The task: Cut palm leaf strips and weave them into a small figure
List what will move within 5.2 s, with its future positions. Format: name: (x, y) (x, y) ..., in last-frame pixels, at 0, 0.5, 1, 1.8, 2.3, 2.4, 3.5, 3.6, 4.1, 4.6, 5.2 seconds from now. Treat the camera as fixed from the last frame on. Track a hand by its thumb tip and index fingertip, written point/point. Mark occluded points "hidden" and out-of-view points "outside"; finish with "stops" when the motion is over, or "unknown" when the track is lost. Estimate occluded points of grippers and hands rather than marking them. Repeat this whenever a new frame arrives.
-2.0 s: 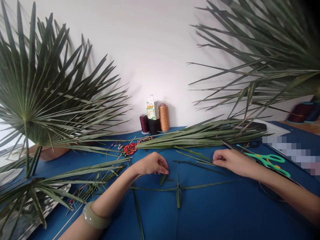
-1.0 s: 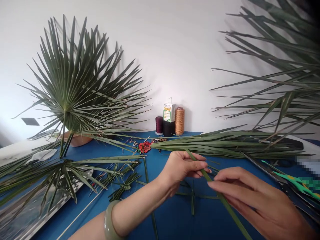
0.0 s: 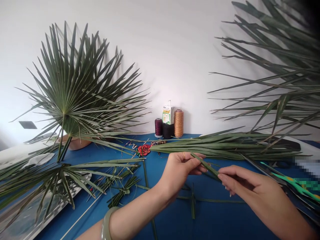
green palm leaf strip: (210, 168) (215, 168) (216, 164) (218, 159) (217, 161) (219, 161) (225, 175) (224, 174) (222, 180) (219, 194) (223, 189)
left hand: (205, 157)/(209, 161) (209, 164)/(208, 153) (204, 155)/(201, 154) (204, 156)/(196, 153) (204, 156)/(196, 154) (204, 158)/(197, 157) (227, 183)/(224, 186) (226, 183)/(222, 184) (226, 185)/(225, 188) (219, 187)/(228, 195) (228, 193)/(233, 188)
right hand: (218, 175)/(216, 177) (222, 175)/(222, 181) (226, 172)/(222, 165) (232, 166)/(232, 159) (235, 166)/(235, 159) (238, 164)/(236, 158) (223, 171)/(223, 174) (227, 172)/(226, 174) (236, 183)/(222, 171) (235, 200)/(221, 178) (240, 195)/(217, 180)

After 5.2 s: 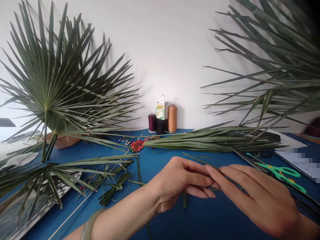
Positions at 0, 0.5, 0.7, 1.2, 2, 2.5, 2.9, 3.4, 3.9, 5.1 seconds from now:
green palm leaf strip: (212, 179) (215, 176) (213, 174) (215, 172) (219, 170) (221, 174) (223, 173) (220, 169) (218, 169) (214, 171)
left hand: (217, 182)/(221, 178) (219, 177)/(226, 177) (218, 180)/(223, 181) (213, 175)/(215, 181) (212, 171)/(214, 171) (222, 176)/(222, 171) (222, 174)/(220, 171) (212, 169)/(211, 149) (215, 171)/(213, 148) (212, 161)/(205, 159)
right hand: (227, 184)/(207, 171) (230, 182)/(213, 178) (227, 177)/(213, 174) (222, 170)/(214, 167) (232, 169)/(223, 154) (234, 173)/(235, 150) (236, 174)/(236, 158) (232, 175)/(228, 169) (231, 174)/(226, 168) (218, 185)/(216, 180)

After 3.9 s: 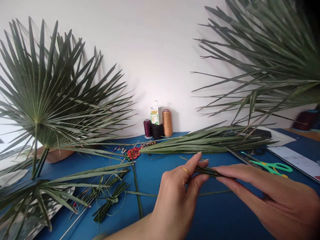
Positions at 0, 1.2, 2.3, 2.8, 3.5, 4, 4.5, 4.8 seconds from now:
green palm leaf strip: (210, 172) (206, 175) (206, 179) (208, 176) (211, 172) (213, 172) (213, 171) (214, 173)
left hand: (206, 174)/(203, 151) (202, 165)/(196, 164) (213, 176)/(208, 173) (214, 177)/(204, 173) (206, 167)/(205, 169) (223, 185)/(210, 158) (207, 165)/(211, 164) (211, 170)/(208, 173)
right hand: (222, 176)/(216, 171) (211, 188)/(209, 184) (214, 187)/(208, 184) (219, 182)/(214, 181) (225, 173)/(218, 175) (226, 177)/(221, 178) stops

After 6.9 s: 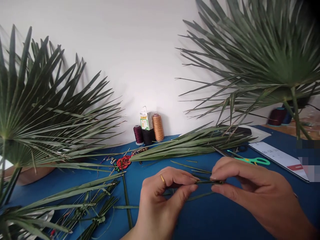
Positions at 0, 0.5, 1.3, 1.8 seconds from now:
left hand: (196, 184)/(198, 184) (190, 188)/(200, 189) (194, 186)/(195, 187) (200, 187)/(197, 189)
right hand: (210, 185)/(216, 184) (209, 181)/(209, 177) (212, 180)/(212, 175) (212, 178)/(215, 186)

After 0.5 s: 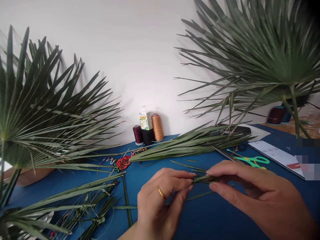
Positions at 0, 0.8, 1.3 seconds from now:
left hand: (189, 188)/(199, 189) (193, 186)/(194, 187) (199, 187)/(196, 189)
right hand: (208, 180)/(207, 177) (211, 179)/(211, 174) (210, 178)/(214, 186)

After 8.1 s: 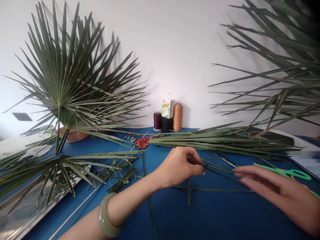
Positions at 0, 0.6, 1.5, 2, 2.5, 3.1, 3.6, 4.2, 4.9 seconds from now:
green palm leaf strip: (202, 165) (193, 160) (204, 164) (198, 157) (200, 163) (204, 163) (222, 145) (220, 155) (213, 161)
cross-shaped woven palm leaf figure: (190, 192) (190, 192) (190, 192) (190, 192) (190, 192) (190, 190) (210, 166) (230, 170) (227, 176)
left hand: (204, 169)/(200, 166) (199, 167)/(196, 162) (205, 161)/(202, 157) (194, 148)/(197, 153) (198, 157)/(195, 157) (193, 189)/(188, 185) (217, 162)/(205, 161) (232, 168)/(220, 164) (234, 171)/(226, 169)

